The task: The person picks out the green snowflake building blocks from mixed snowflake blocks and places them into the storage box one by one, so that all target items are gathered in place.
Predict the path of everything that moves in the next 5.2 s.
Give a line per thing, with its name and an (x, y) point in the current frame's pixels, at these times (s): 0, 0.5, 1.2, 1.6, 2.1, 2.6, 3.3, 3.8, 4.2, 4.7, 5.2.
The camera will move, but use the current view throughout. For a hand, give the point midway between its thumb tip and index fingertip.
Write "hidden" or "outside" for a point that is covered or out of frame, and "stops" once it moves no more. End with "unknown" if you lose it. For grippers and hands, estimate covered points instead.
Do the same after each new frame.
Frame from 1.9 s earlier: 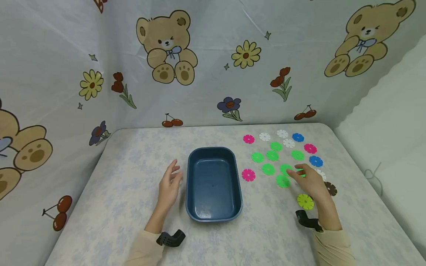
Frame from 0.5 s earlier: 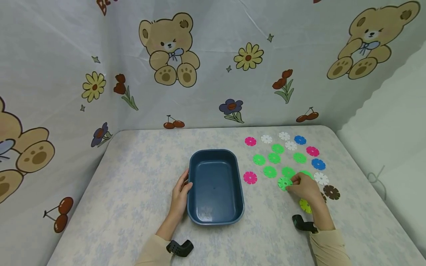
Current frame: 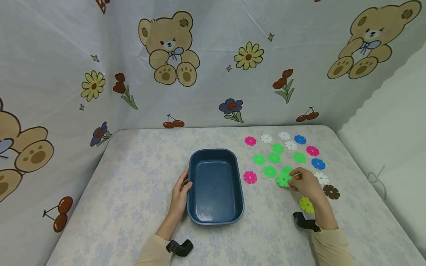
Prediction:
green snowflake block: (284, 180) (260, 161) (216, 164) (208, 166) (205, 168) stops
right hand: (293, 180) (269, 162) (223, 164) (214, 165) (210, 167) (210, 168) (232, 161) (269, 160) (276, 166) (274, 171) (274, 172)

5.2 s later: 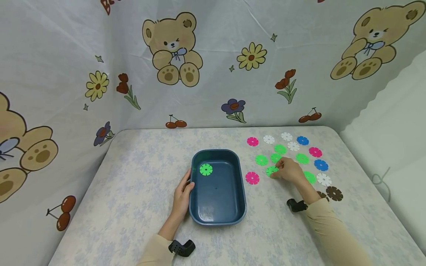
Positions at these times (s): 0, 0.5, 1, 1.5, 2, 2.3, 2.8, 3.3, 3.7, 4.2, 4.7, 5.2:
green snowflake block: (272, 171) (270, 169) (247, 164) (221, 171) (211, 178) (208, 181) stops
right hand: (277, 173) (278, 166) (255, 162) (228, 168) (216, 176) (213, 179) (213, 181) (213, 181) (225, 174) (263, 153) (267, 157) (267, 160)

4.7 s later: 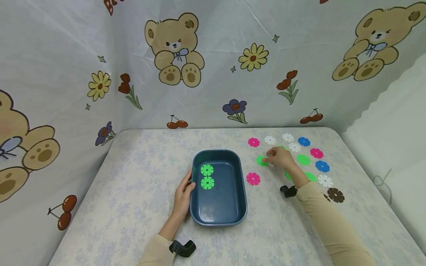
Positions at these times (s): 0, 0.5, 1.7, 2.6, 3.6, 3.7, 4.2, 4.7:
green snowflake block: (262, 160) (263, 161) (223, 177) (210, 196) stops
right hand: (268, 157) (268, 161) (230, 176) (215, 195) (215, 194) (217, 191) (262, 156) (279, 151)

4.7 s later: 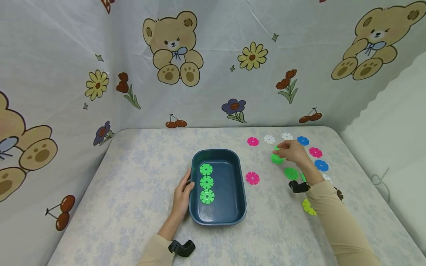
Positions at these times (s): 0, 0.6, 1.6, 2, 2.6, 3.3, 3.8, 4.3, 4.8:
green snowflake block: (277, 159) (277, 158) (264, 159) (241, 170) (211, 205) (208, 213) stops
right hand: (279, 150) (282, 158) (271, 158) (249, 170) (218, 203) (214, 211) (214, 209) (255, 183) (308, 170)

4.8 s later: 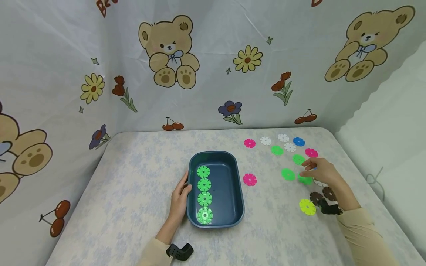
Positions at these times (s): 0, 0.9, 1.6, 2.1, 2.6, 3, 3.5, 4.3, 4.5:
green snowflake block: (306, 178) (306, 177) (274, 172) (231, 190) (221, 209) (222, 212) stops
right hand: (305, 171) (311, 177) (280, 170) (235, 187) (224, 204) (224, 209) (225, 207) (253, 185) (279, 169)

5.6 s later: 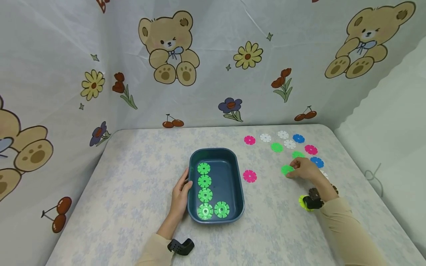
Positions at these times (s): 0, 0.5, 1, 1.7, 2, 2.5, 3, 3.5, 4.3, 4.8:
green snowflake block: (288, 171) (287, 170) (262, 164) (222, 185) (221, 189) (219, 192) stops
right hand: (292, 172) (293, 167) (268, 160) (227, 181) (224, 187) (223, 188) (224, 188) (225, 182) (300, 145) (303, 154)

